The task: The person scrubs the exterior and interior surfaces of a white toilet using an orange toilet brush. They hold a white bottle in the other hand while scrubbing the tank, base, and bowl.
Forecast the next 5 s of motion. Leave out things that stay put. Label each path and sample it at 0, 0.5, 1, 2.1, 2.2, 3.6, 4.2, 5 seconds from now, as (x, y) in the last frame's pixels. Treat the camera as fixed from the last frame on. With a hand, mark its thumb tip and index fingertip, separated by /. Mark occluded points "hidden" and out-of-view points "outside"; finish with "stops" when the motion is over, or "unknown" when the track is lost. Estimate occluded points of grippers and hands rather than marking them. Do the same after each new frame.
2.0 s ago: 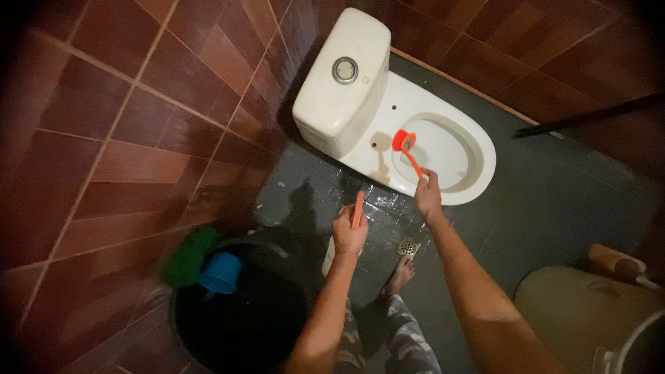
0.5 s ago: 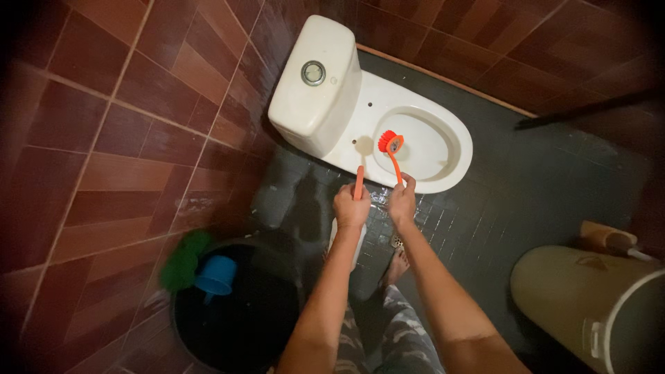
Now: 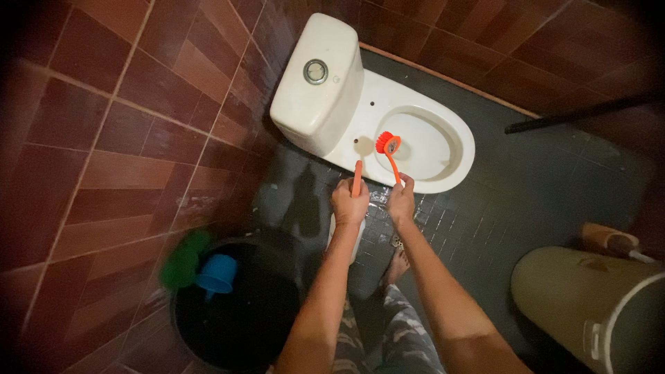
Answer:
orange toilet brush: (392, 158) (386, 153) (368, 149) (377, 77) (372, 81) (374, 92) (362, 105) (356, 132)
white spray bottle with orange nozzle: (356, 185) (346, 194) (343, 189) (334, 193) (334, 190) (335, 195) (337, 196) (340, 199)
left hand: (361, 182)/(359, 185) (351, 191)/(347, 190) (347, 187)/(346, 184) (339, 185)/(338, 180) (338, 183)/(336, 178) (338, 185)/(336, 179) (339, 186)/(337, 178) (342, 191)/(340, 183)
right hand: (399, 184)/(401, 176) (397, 179)/(398, 170) (385, 173)/(382, 165) (395, 103)/(390, 95) (389, 107)/(387, 98) (390, 111)/(388, 104) (383, 134)/(380, 123) (376, 154)/(372, 147)

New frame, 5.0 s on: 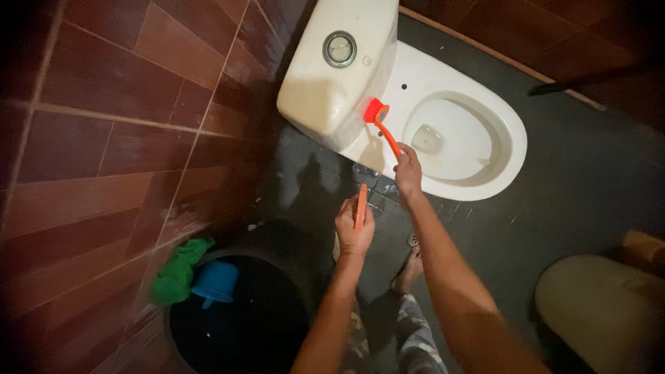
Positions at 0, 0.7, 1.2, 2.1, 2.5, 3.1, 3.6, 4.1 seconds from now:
orange toilet brush: (382, 128) (402, 87) (378, 135) (393, 111) (416, 51) (395, 106) (416, 68) (411, 71)
white spray bottle with orange nozzle: (361, 213) (362, 213) (362, 214) (368, 202) (370, 202) (376, 189) (384, 153) (388, 126)
left hand: (364, 204)/(362, 194) (367, 201)/(364, 190) (364, 203)/(361, 194) (372, 196)/(370, 196) (375, 194)/(371, 189) (381, 184)/(378, 188) (390, 151)/(387, 154) (392, 131)/(391, 138)
right hand: (403, 157)/(398, 147) (423, 113)/(417, 104) (401, 163)/(395, 154) (416, 133)/(409, 124) (440, 82)/(433, 69) (418, 128)/(410, 120) (437, 92)/(431, 82) (435, 101)/(430, 90)

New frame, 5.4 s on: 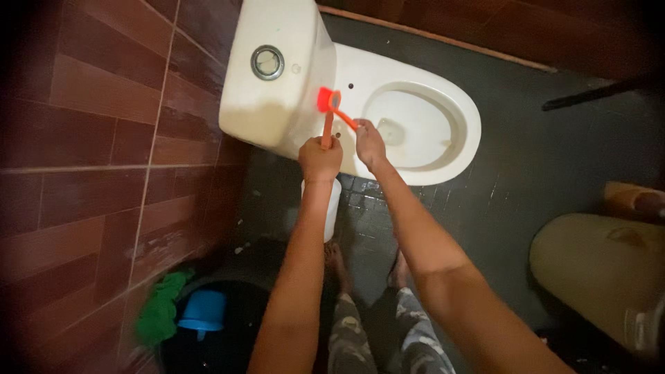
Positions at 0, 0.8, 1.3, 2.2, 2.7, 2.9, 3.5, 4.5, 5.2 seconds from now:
orange toilet brush: (339, 111) (345, 78) (344, 103) (334, 137) (346, 125) (339, 151) (349, 113) (348, 119) (349, 119)
white spray bottle with orange nozzle: (326, 136) (335, 140) (335, 153) (317, 188) (311, 197) (311, 197) (311, 197) (327, 203) (333, 194)
left hand: (334, 136)/(333, 142) (343, 141)/(342, 146) (340, 155)/(339, 166) (321, 179)/(322, 184) (314, 189)/(316, 189) (315, 188)/(316, 188) (314, 187)/(316, 190) (331, 202)/(329, 206) (337, 193)/(335, 190)
right hand: (363, 128)/(357, 123) (367, 97)/(362, 89) (366, 118)/(364, 111) (361, 159)/(356, 151) (364, 144)/(360, 138) (357, 160)/(352, 159) (370, 130)/(362, 128) (367, 135)/(363, 128) (368, 135)/(363, 129)

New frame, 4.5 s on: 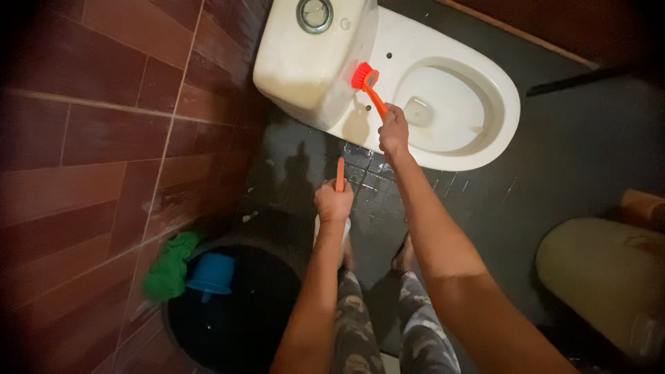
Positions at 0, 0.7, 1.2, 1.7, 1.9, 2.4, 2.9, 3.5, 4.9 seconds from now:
orange toilet brush: (372, 93) (373, 94) (372, 93) (371, 92) (370, 100) (360, 114) (381, 60) (373, 75) (375, 81)
white spray bottle with orange nozzle: (340, 180) (348, 172) (355, 160) (360, 150) (355, 152) (347, 148) (344, 148) (347, 153) (353, 139)
left hand: (345, 180)/(342, 183) (353, 170)/(351, 168) (361, 160)/(358, 160) (365, 153)/(363, 154) (361, 150)/(359, 148) (351, 140)/(352, 135) (350, 141)/(349, 134) (353, 148)/(351, 144) (359, 132)/(356, 127)
right hand: (391, 113)/(385, 106) (392, 114)/(386, 106) (391, 112)/(384, 104) (391, 112)/(384, 104) (388, 117)/(384, 110) (384, 132)/(375, 127) (402, 80)/(397, 75) (401, 103)/(393, 96) (404, 96)/(394, 93)

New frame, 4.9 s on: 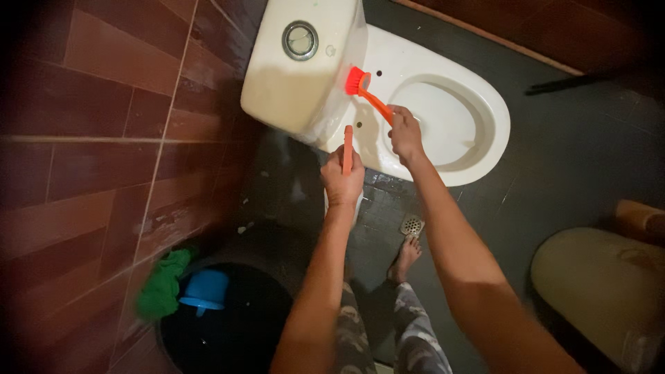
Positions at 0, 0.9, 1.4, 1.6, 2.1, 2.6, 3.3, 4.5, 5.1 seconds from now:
orange toilet brush: (369, 97) (378, 87) (389, 19) (393, 30) (386, 68) (387, 56) (379, 74) stops
white spray bottle with orange nozzle: (347, 156) (350, 153) (350, 152) (349, 152) (350, 155) (350, 157) (347, 181) (346, 193) (349, 193)
left hand: (352, 149)/(350, 144) (355, 149)/(355, 146) (356, 147)/(358, 144) (354, 147)/(357, 146) (355, 149)/(357, 149) (354, 151)/(357, 148) (351, 178)/(351, 180) (349, 195)/(347, 197) (352, 194)/(350, 194)
right hand: (397, 112)/(387, 108) (409, 101)/(398, 98) (419, 31)/(410, 26) (415, 45)/(409, 40) (409, 84)/(402, 78) (407, 68)/(404, 66) (403, 93)/(396, 86) stops

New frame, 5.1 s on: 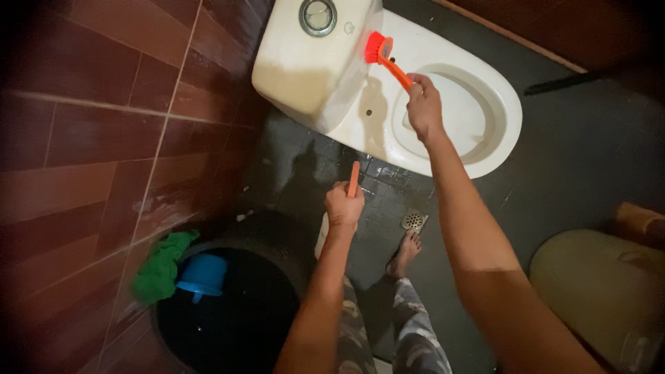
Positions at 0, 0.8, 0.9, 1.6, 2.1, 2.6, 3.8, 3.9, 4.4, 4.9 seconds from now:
orange toilet brush: (389, 64) (358, 137) (360, 138) (379, 131) (373, 133) (400, 132) (377, 128) (376, 122) (376, 106) (377, 105)
white spray bottle with orange nozzle: (353, 185) (336, 172) (335, 171) (328, 177) (332, 179) (339, 180) (364, 172) (366, 159) (378, 132) (377, 132)
left hand: (357, 186)/(354, 187) (342, 161)/(344, 165) (342, 160)/(342, 163) (333, 168)/(335, 169) (337, 172)/(339, 171) (343, 169)/(345, 167) (370, 159)/(367, 145) (372, 149)/(368, 131) (380, 132)/(374, 131) (380, 133)/(370, 142)
right hand: (415, 85)/(407, 78) (380, 149)/(376, 144) (376, 152)/(373, 147) (384, 153)/(384, 130) (379, 158)/(378, 139) (410, 157)/(406, 136) (386, 157)/(385, 139) (385, 149)/(386, 134) (385, 133)/(386, 115) (390, 132)/(385, 111)

